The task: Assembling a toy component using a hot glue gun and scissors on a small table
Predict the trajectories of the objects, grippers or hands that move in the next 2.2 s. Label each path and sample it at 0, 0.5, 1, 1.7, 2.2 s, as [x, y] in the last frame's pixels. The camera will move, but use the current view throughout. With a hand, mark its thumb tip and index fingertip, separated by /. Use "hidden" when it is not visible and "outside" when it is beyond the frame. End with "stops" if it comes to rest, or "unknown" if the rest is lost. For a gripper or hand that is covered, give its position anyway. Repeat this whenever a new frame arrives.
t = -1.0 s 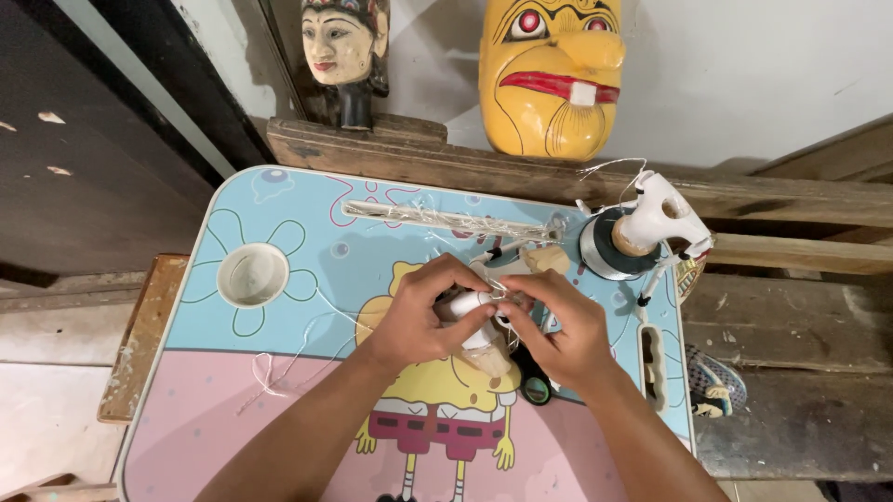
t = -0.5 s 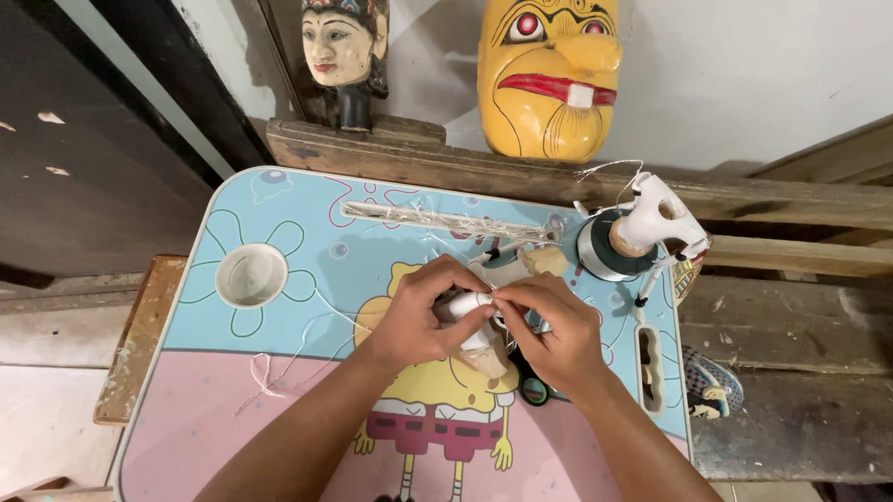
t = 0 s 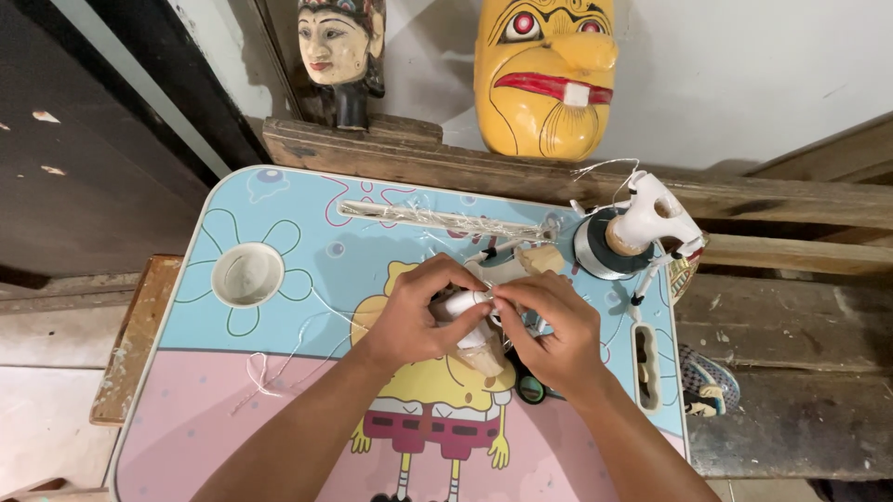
right hand: [498, 295]/[493, 287] [507, 295]/[501, 276] [502, 302]/[492, 286] [533, 295]/[512, 275] [497, 304]/[492, 290]

